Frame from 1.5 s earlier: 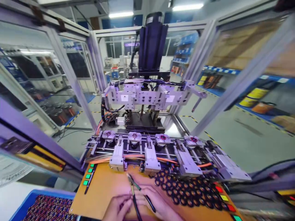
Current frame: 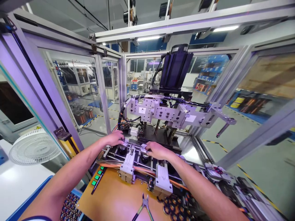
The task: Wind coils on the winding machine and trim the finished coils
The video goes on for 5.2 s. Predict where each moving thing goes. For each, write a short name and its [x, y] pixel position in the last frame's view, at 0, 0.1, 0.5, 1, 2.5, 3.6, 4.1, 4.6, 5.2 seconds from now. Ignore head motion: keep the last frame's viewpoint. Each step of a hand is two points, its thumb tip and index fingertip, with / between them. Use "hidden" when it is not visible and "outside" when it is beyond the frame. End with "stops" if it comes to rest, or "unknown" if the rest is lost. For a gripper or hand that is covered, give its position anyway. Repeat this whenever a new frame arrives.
copper-wound stator coil: [121, 140] [122, 140] [105, 196] [113, 192] stops
copper-wound stator coil: hidden [145, 147] [135, 201] [118, 192] stops
copper-wound stator coil: [213, 169] [213, 169] [213, 169] [213, 169] [139, 216] [115, 199] stops
left hand: [125, 142]/[126, 138] [125, 140]/[126, 137] [106, 197]/[104, 204] [113, 196]/[114, 197] unknown

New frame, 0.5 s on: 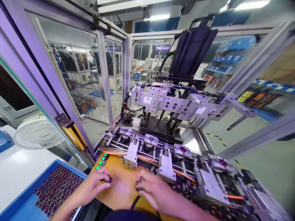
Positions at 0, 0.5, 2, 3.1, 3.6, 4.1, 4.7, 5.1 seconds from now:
copper-wound stator coil: [109, 179] [117, 176] stops
copper-wound stator coil: [138, 185] [121, 176] stops
copper-wound stator coil: [222, 163] [222, 163] [141, 197] [118, 182] stops
black and silver stator core: hidden hidden hidden [185, 219] outside [150, 208] [143, 206] [129, 193]
left hand: [110, 180]/[108, 186] [116, 180]/[118, 180] unknown
right hand: [140, 187]/[138, 191] [147, 186]/[143, 184] [142, 201]/[140, 206] outside/[182, 219] outside [151, 213]/[149, 205] [147, 209]/[140, 215] [131, 198]/[125, 207]

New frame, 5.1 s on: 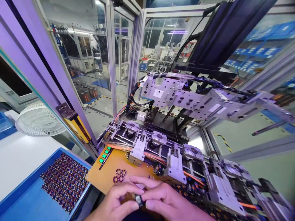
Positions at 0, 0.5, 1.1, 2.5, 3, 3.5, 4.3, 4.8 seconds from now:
black and silver stator core: [139, 200] [135, 124] [132, 123] stops
black and silver stator core: hidden hidden hidden hidden hidden hidden [178, 189] [169, 220]
left hand: [139, 206]/[145, 196] [116, 170]/[116, 163] [114, 172]/[114, 166] [115, 170]/[114, 166] outside outside [143, 195]/[145, 198] outside/[172, 216]
right hand: [142, 208]/[135, 215] [136, 130]/[136, 136] [130, 127]/[131, 128] [201, 205]/[191, 200] outside outside [175, 193]/[175, 194] outside

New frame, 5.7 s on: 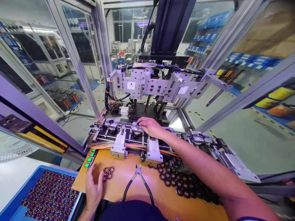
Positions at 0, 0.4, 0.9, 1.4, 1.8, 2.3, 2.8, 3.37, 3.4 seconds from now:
left hand: [101, 172]/[95, 163] [103, 171]/[97, 162] [103, 171]/[98, 163] [104, 172]/[99, 164] [104, 172]/[99, 164] [132, 142]/[133, 131] [141, 137]/[143, 126] [152, 205]/[155, 188] [153, 206]/[156, 189]
right hand: [136, 126]/[137, 126] [135, 127]/[137, 126] [136, 128]/[138, 127] [136, 129]/[137, 127] [143, 132]/[137, 129] [178, 182]/[175, 171] [186, 204]/[177, 193] [165, 197]/[160, 198] [164, 199]/[159, 200]

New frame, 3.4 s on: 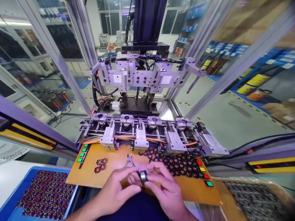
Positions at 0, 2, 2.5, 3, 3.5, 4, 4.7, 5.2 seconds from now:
black and silver stator core: [143, 176] [156, 118] [155, 118] stops
black and silver stator core: hidden hidden hidden hidden hidden hidden [147, 165] [138, 161]
right hand: [148, 178]/[144, 179] [164, 122]/[155, 120] [163, 125]/[152, 122] [166, 123]/[157, 118] [170, 173]/[158, 165] [175, 193]/[165, 184] [149, 166]/[148, 170] [143, 169]/[140, 163]

